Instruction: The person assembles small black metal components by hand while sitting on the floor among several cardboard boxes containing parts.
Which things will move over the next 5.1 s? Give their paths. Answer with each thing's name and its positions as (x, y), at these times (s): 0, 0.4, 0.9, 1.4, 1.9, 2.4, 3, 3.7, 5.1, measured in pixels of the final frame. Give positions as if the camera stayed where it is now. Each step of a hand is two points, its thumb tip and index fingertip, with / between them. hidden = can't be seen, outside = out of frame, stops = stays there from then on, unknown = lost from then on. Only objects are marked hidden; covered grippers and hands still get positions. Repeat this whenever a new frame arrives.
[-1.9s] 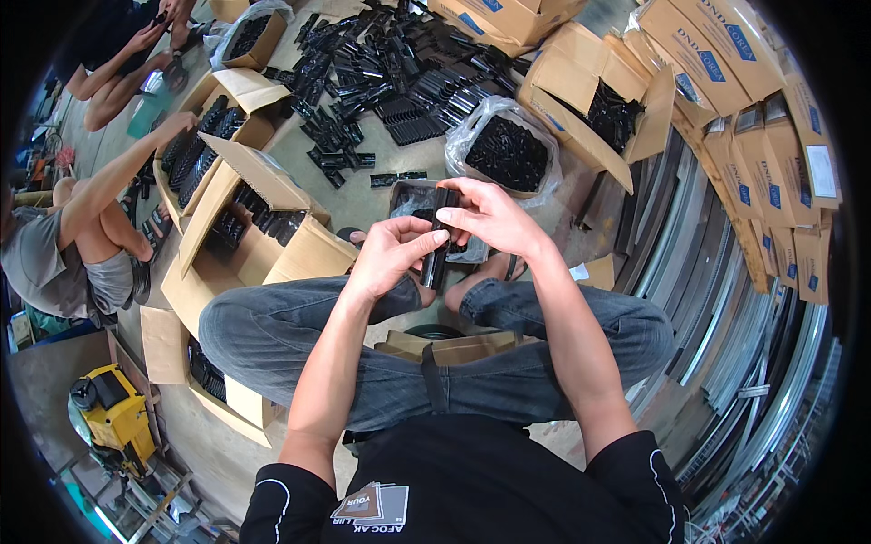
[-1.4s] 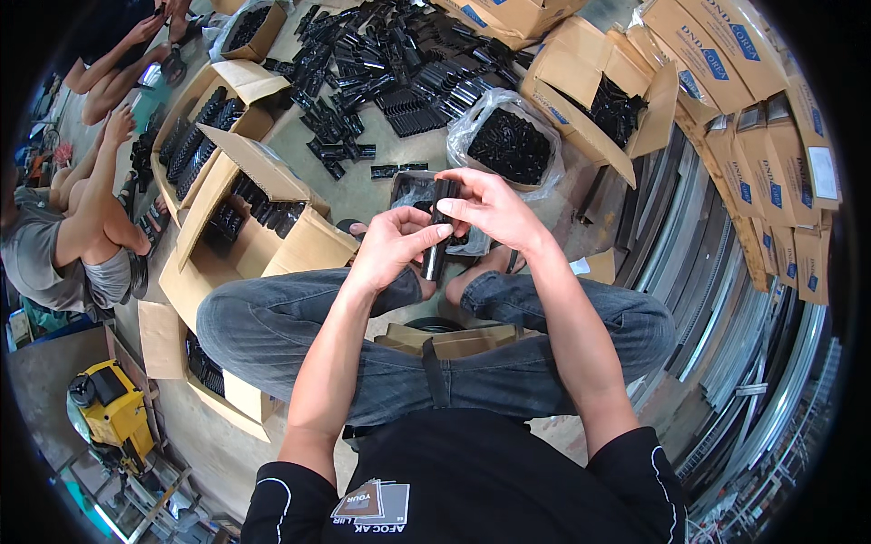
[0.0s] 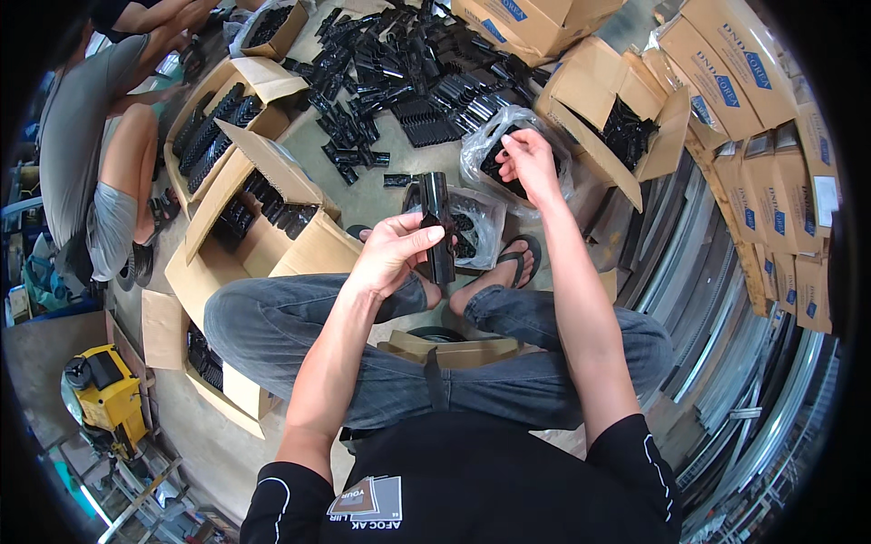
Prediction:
black metal pipe joint: (437, 228) (460, 248) (475, 290) (454, 290) (449, 290) (449, 285) (455, 276) (453, 244) (433, 216)
left hand: (437, 231)/(444, 223) (466, 266)/(458, 244) (469, 310)/(492, 284) (434, 304)/(485, 284) (428, 302)/(474, 286) (429, 297)/(478, 278) (434, 282)/(481, 259) (456, 241)/(464, 230) (443, 230)/(431, 204)
right hand: (505, 138)/(503, 141) (499, 160)/(499, 173) (479, 228)/(468, 221) (470, 238)/(467, 234) (464, 247)/(451, 251) (468, 239)/(450, 238) (495, 226)/(470, 214) (492, 179)/(472, 195) (455, 219)/(458, 207)

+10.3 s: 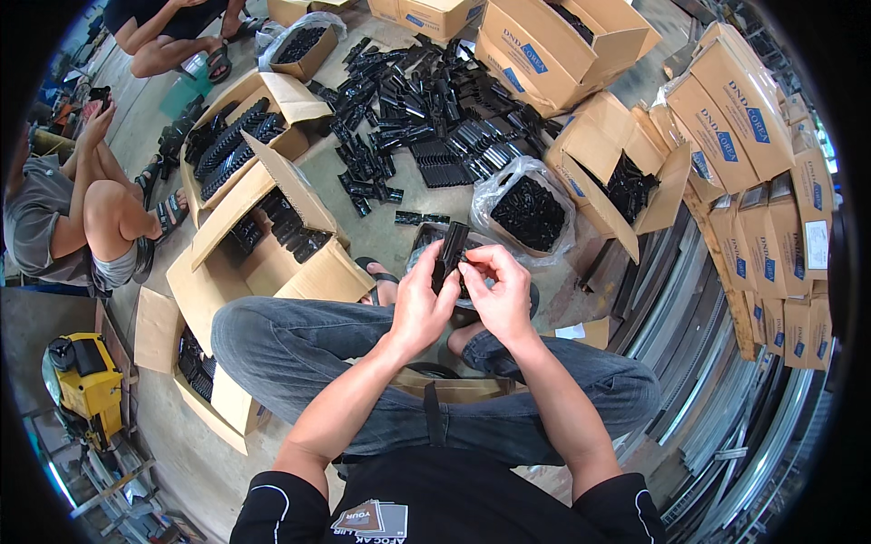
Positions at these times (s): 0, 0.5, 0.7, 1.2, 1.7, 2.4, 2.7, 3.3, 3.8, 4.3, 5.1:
black metal pipe joint: (449, 257) (448, 256) (450, 257) (450, 257) (451, 257) (452, 258) (447, 259) (448, 258) (455, 262) (455, 267) (455, 275)
left hand: (453, 275)/(446, 246) (453, 276)/(445, 245) (453, 277)/(445, 246) (454, 276)/(446, 245) (454, 276)/(446, 242) (456, 278)/(450, 247) (455, 274)/(444, 243) (454, 275)/(443, 244) (463, 279)/(453, 250) (464, 279)/(465, 252) (455, 283)/(468, 262)

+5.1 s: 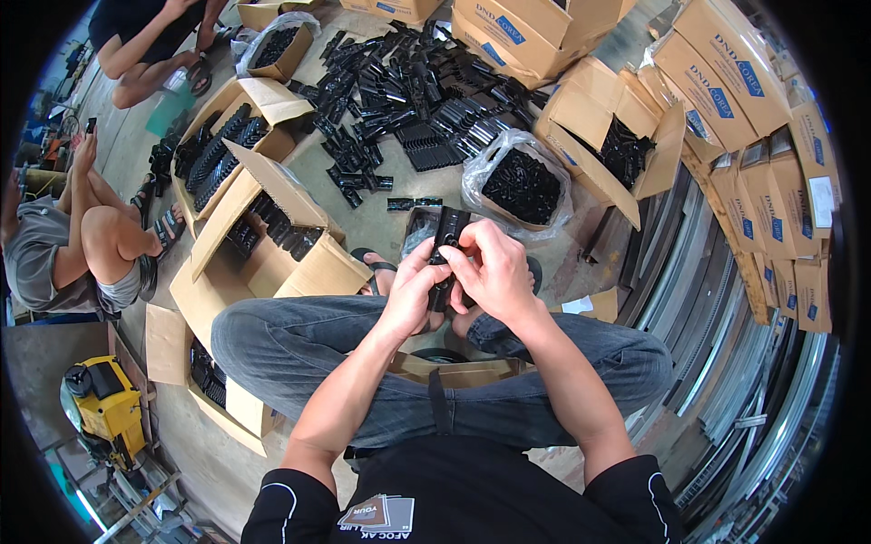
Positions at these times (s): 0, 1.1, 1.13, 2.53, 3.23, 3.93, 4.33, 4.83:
black metal pipe joint: (445, 257) (207, 245) (204, 246) (249, 243) hidden hidden hidden hidden
left hand: (446, 266)/(459, 243) (215, 246)/(216, 235) (214, 250)/(214, 241) (273, 265)/(268, 244) (360, 193)/(355, 206) (367, 158)/(341, 160) (362, 158)/(353, 169) (358, 156)/(362, 165)
right hand: (453, 250)/(463, 243) (461, 247)/(470, 230) (459, 249)/(466, 231) (453, 271)/(460, 265) (462, 263)/(472, 245) (455, 254)/(464, 253) (457, 253)/(465, 252) (456, 227)/(462, 235)

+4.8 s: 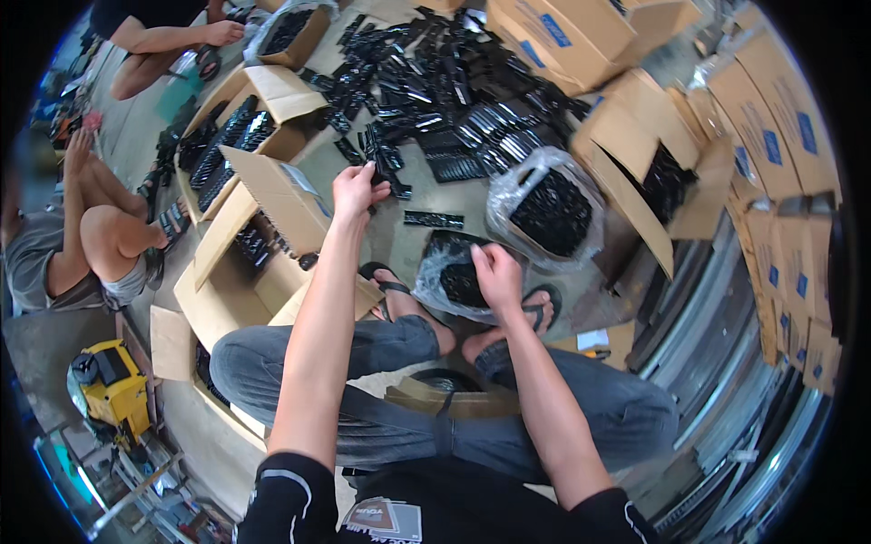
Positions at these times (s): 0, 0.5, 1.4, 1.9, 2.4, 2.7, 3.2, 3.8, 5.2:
pair of black metal joint halves: (367, 193) (474, 287) (423, 283) (414, 282) (415, 283) (414, 285) (430, 289) (460, 323) (451, 315)
small black bolt: hidden hidden hidden hidden (580, 213) (575, 216) hidden hidden (526, 278)
left hand: (372, 162)/(377, 171) (459, 260)/(485, 286) (421, 275)/(442, 282) (392, 259)/(436, 277) (399, 266)/(437, 274) (398, 268)/(437, 277) (449, 291)/(438, 277) (434, 270)/(479, 298) (437, 279)/(482, 306)
right hand: (476, 250)/(482, 257) (483, 249)/(465, 253) (551, 219)/(560, 209) (552, 220)/(564, 211) (581, 214)/(579, 206) (585, 214)/(578, 203) (467, 239)/(474, 262) (496, 295)/(496, 304) (522, 261)/(518, 252)

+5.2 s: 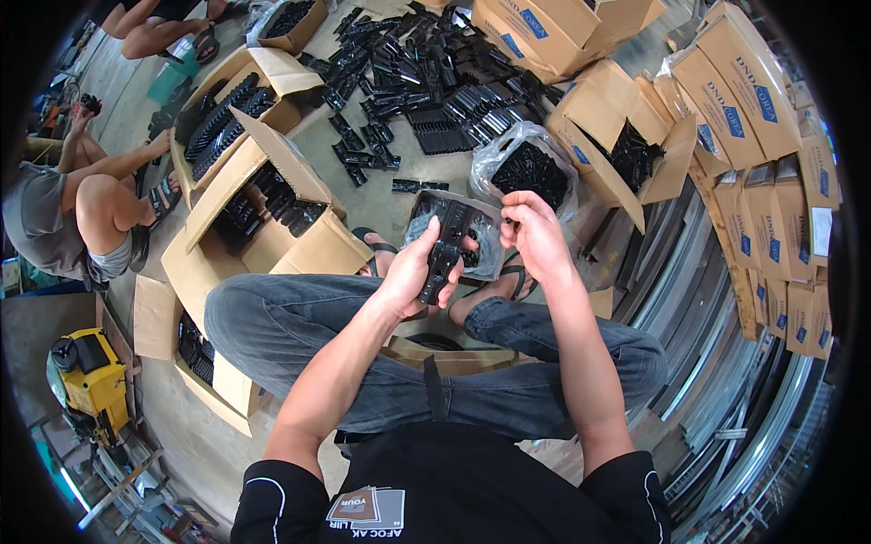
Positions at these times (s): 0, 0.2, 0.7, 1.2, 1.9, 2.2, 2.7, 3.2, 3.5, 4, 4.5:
pair of black metal joint halves: (444, 253) (439, 248) (436, 245) (432, 243) (437, 246) (439, 246) (442, 246) (440, 245) (445, 244) (454, 237) (454, 238)
small black bolt: (510, 223) (490, 220) (484, 227) (465, 218) (456, 233) hidden hidden hidden hidden hidden hidden
left hand: (431, 217)/(472, 246) (423, 213)/(469, 239) (419, 211)/(466, 231) (414, 210)/(461, 224) (420, 215)/(452, 244) (422, 215)/(455, 242) (425, 216)/(458, 243) (423, 217)/(455, 237) (435, 225)/(456, 232) (460, 248)/(448, 224) (462, 251)/(444, 225)
right hand: (506, 207)/(501, 200) (503, 213)/(497, 206) (488, 231)/(487, 212) (483, 219)/(477, 217) (460, 240)/(457, 231) (456, 240)/(458, 232) (457, 240)/(461, 233) (458, 241)/(463, 231) (459, 243)/(465, 233) (477, 239)/(476, 230) (479, 240)/(476, 233)

